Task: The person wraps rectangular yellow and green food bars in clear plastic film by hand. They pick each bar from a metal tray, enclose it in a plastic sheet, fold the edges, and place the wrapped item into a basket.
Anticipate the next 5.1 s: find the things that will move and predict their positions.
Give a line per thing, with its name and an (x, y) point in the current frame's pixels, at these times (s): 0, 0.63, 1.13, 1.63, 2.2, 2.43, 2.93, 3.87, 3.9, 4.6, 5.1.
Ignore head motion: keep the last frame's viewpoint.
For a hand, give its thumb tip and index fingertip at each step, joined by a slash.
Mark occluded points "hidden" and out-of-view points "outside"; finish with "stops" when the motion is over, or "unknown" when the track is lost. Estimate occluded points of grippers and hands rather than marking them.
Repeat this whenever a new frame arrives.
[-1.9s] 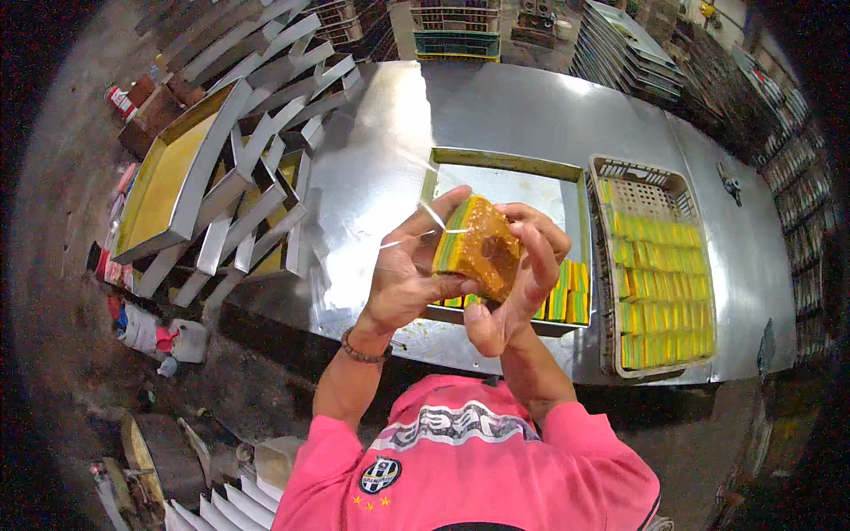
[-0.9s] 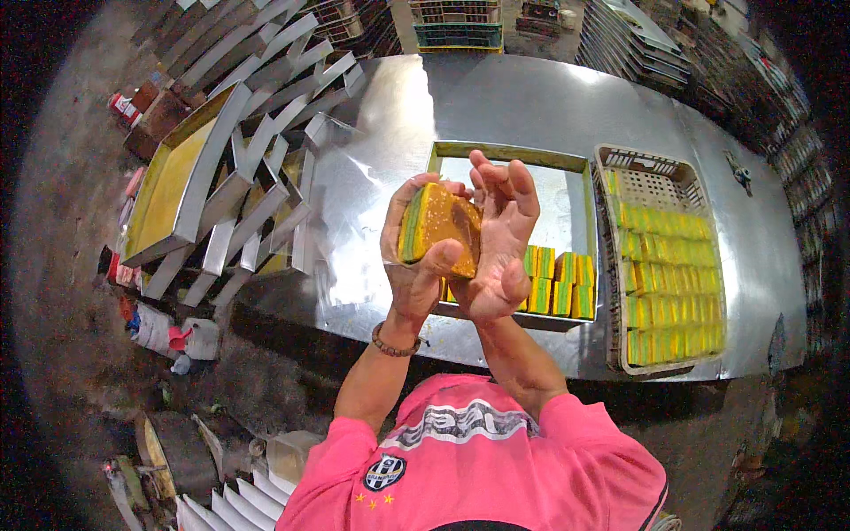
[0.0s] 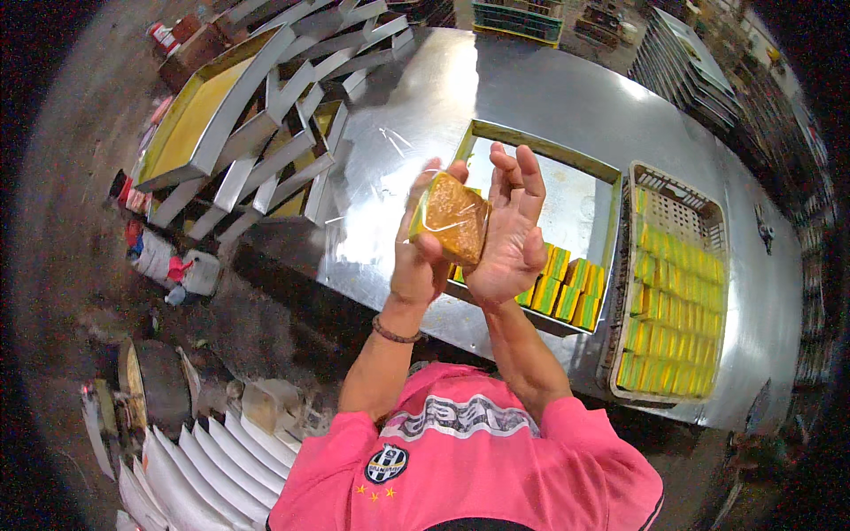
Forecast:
yellow and green food bar: (450, 220) (380, 245) (384, 317) (358, 291) (348, 332) (366, 313) (327, 341) (340, 285) (341, 286) (348, 283) (374, 283)
clear plastic wrapper: (422, 196) (389, 247) (381, 312) (356, 292) (350, 331) (366, 313) (313, 332) (338, 276) (339, 277) (352, 268) (378, 284)
small white paper label: hidden hidden hidden hidden hidden hidden hidden (427, 201) (429, 202) (363, 242) (347, 284)
left hand: (449, 227)/(436, 167) (379, 250)/(392, 237) (360, 304)/(356, 316) (359, 326)/(335, 270) (300, 338)/(327, 281) (306, 346)/(302, 282) (320, 343)/(316, 315) (331, 296)/(334, 260) (332, 296)/(335, 260) (327, 303)/(349, 243) (362, 304)/(359, 270)
right hand: (528, 238)/(515, 149) (391, 269)/(383, 241) (377, 308)/(394, 309) (347, 280)/(359, 302) (343, 341)/(363, 332) (357, 344)/(370, 334) (433, 190)/(439, 184) (426, 200)/(435, 203) (427, 200)/(436, 202) (369, 244)/(378, 239) (355, 286)/(363, 279)

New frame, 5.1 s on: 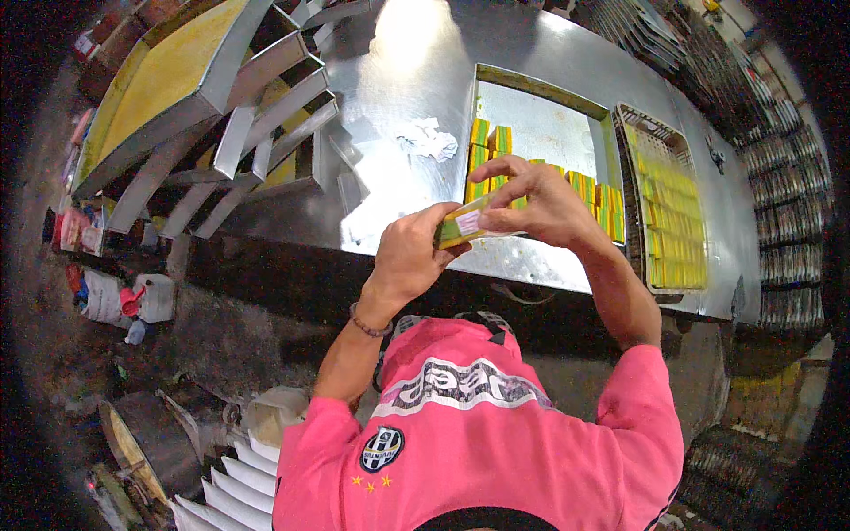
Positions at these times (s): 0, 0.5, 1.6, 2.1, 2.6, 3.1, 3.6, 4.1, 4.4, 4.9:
yellow and green food bar: (460, 226) (487, 232) (657, 128) (639, 140) stops
clear plastic wrapper: (474, 223) (492, 230) (657, 128) (639, 140) stops
small white paper label: (467, 223) (475, 240) hidden hidden hidden hidden hidden hidden hidden hidden
clear plastic wrapper: hidden hidden hidden hidden hidden hidden (355, 184) (454, 157) (509, 180) (542, 246)
left hand: (470, 248)/(456, 209) (493, 252)/(487, 215) (476, 219)/(453, 210) (468, 225)/(443, 221) (456, 234)/(437, 225) (388, 211)/(374, 204) (370, 169)/(365, 166) (441, 188)/(408, 152) (468, 189)/(468, 183) (532, 252)/(529, 247)
right hand: (486, 222)/(486, 214) (493, 240)/(500, 229) (652, 128)/(657, 137) (627, 103)/(622, 124) (613, 109)/(612, 124) (601, 137)/(603, 143) (552, 198)/(556, 179) (489, 144)/(485, 138) (545, 167)/(539, 164) (560, 268)/(551, 249)

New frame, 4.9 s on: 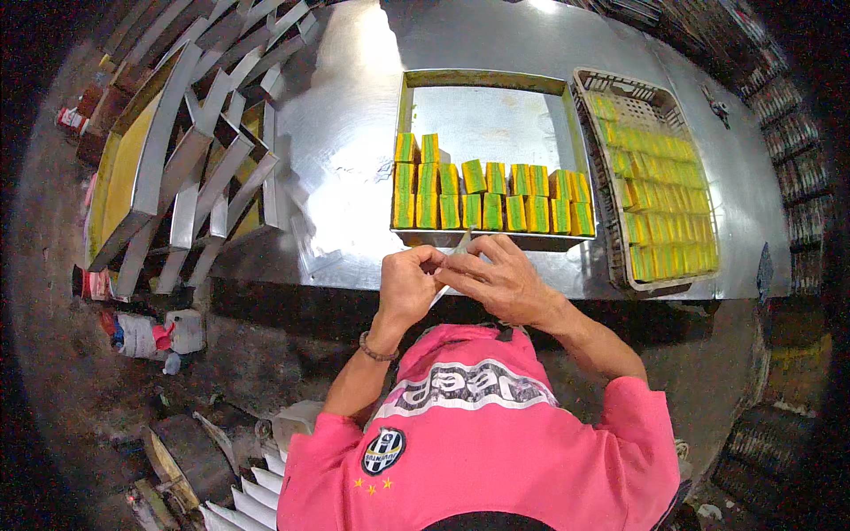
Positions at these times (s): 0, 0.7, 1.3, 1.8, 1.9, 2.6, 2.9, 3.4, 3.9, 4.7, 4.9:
yellow and green food bar: (430, 147) (430, 147) (430, 147) (430, 147) (430, 147) (457, 136) (481, 211) (451, 212) (451, 212) (487, 204) (487, 202)
clear plastic wrapper: (449, 268) (454, 278) (441, 270) (378, 256) (369, 259) (328, 271) (353, 261) (376, 241) (374, 265) (360, 264) (362, 243)
left hand: (448, 272)/(444, 268) (451, 254)/(449, 249) (424, 255)/(419, 239) (353, 247)/(370, 240) (338, 251)/(351, 242) (292, 271)/(299, 261) (316, 248)/(326, 240) (334, 227)/(349, 226) (340, 250)/(352, 239) (326, 248)/(334, 245) (320, 231)/(333, 238)
right hand: (465, 292)/(444, 275) (472, 313)/(474, 300) (436, 283)/(422, 262) (392, 306)/(361, 265) (386, 271)/(369, 239) (466, 129)/(459, 127) (481, 188)/(464, 173) (414, 281)/(379, 260) (446, 246)/(448, 202) (495, 225)/(511, 176) (484, 226)/(504, 175)

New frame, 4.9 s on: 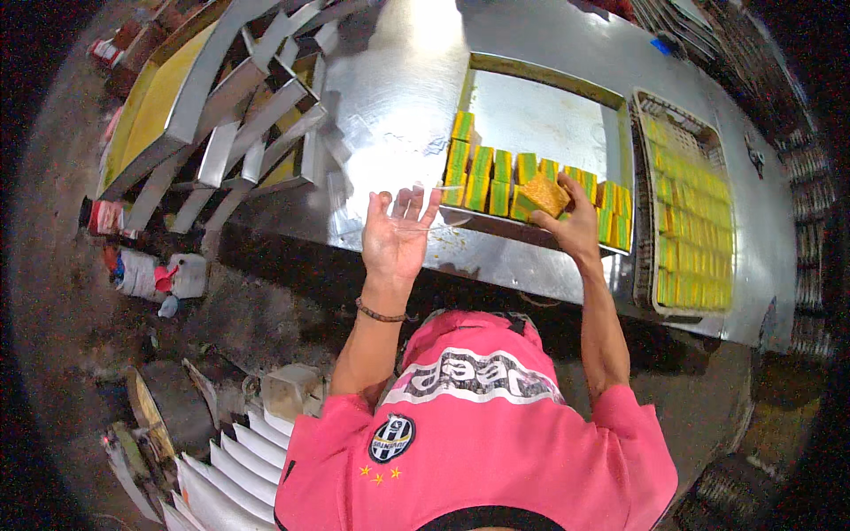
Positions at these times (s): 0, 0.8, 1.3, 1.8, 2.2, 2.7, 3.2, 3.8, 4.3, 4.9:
yellow and green food bar: (543, 196) (529, 243) (554, 239) (577, 257) (571, 232) (574, 222) (576, 219) (555, 186) (567, 179) (567, 165)
clear plastic wrapper: (412, 212) (442, 203) (483, 169) (496, 156) (511, 156) (519, 143) (520, 126) (495, 116) (428, 152) (457, 113)
left hand: (368, 193)/(382, 201) (375, 168)/(400, 173) (504, 244)/(473, 166) (495, 200)/(473, 140) (486, 208)/(494, 195) (479, 221)/(494, 224) (485, 208)/(484, 223) (492, 229)/(503, 232) (508, 248)/(467, 92) (541, 231)/(495, 104)
right hand: (531, 219)/(558, 173) (534, 263)/(525, 177) (565, 257)/(554, 181) (570, 281)/(581, 190) (533, 259)/(577, 185) (517, 236)/(589, 175) (506, 238)/(551, 180) (482, 221)/(554, 147) (527, 253)/(575, 95) (597, 209)/(560, 87)

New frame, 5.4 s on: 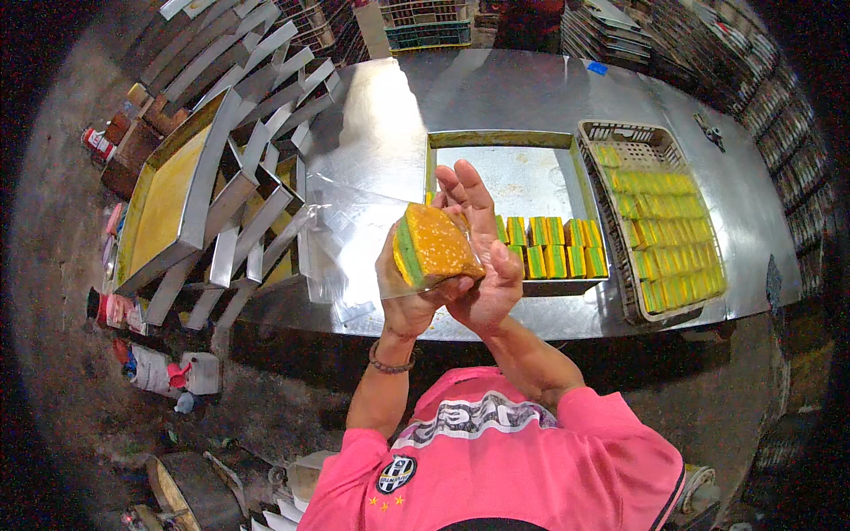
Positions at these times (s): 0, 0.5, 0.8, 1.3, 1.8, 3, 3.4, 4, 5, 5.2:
yellow and green food bar: (436, 247) (375, 264) (364, 278) (389, 295) (426, 350) (400, 301) (354, 370) (346, 390) (392, 348) (390, 326)
clear plastic wrapper: (392, 242) (349, 253) (366, 274) (391, 297) (425, 348) (398, 306) (337, 358) (330, 376) (394, 331) (396, 307)
small white paper label: hidden hidden hidden hidden hidden hidden hidden (412, 230) (416, 295) (453, 253)
left hand: (477, 282)/(425, 205) (369, 265)/(363, 215) (340, 266)/(368, 243) (402, 307)/(408, 312) (423, 333)/(413, 338) (356, 380)/(325, 328) (360, 374)/(345, 352) (353, 397)/(339, 373) (405, 365)/(409, 303) (417, 343)/(402, 297)
right hand: (498, 250)/(459, 167) (423, 249)/(415, 190) (383, 302)/(386, 228) (410, 307)/(415, 299) (435, 336)/(450, 336) (397, 356)/(414, 344) (404, 231)/(400, 227) (413, 231)/(414, 226) (424, 292)/(431, 288) (459, 256)/(463, 255)

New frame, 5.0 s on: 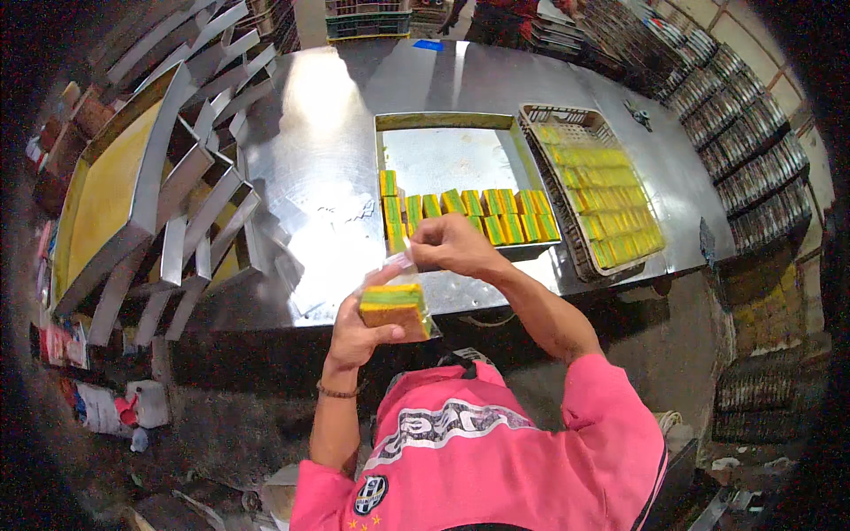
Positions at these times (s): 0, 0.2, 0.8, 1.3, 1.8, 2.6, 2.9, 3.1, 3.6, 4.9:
yellow and green food bar: (394, 312) (393, 287) (406, 285) (481, 245) (556, 207) (565, 137) (563, 135) hidden hidden hidden
clear plastic wrapper: (394, 293) (399, 265) (420, 272) (491, 235) (555, 204) (565, 137) (563, 135) hidden hidden hidden
small white paper label: (401, 259) (447, 208) (413, 280) (468, 248) (528, 212) hidden hidden hidden hidden hidden
clear plastic wrapper: hidden hidden hidden hidden hidden hidden hidden hidden (299, 265) (462, 285)
left hand: (406, 331)/(395, 268) (414, 306)/(391, 261) (424, 296)/(406, 256) (476, 267)/(465, 227) (541, 240)/(530, 200) (429, 284)/(403, 267) (396, 288)/(376, 281) (349, 276)/(336, 274) (309, 245)/(304, 248) (461, 268)/(455, 267)
right hand: (411, 254)/(415, 251) (455, 210)/(456, 211) (424, 276)/(424, 265) (492, 244)/(476, 236) (570, 211)/(557, 206) (557, 128)/(567, 134) (566, 106)/(572, 116) (578, 110)/(580, 118) (457, 239)/(453, 224) (469, 263)/(468, 255)

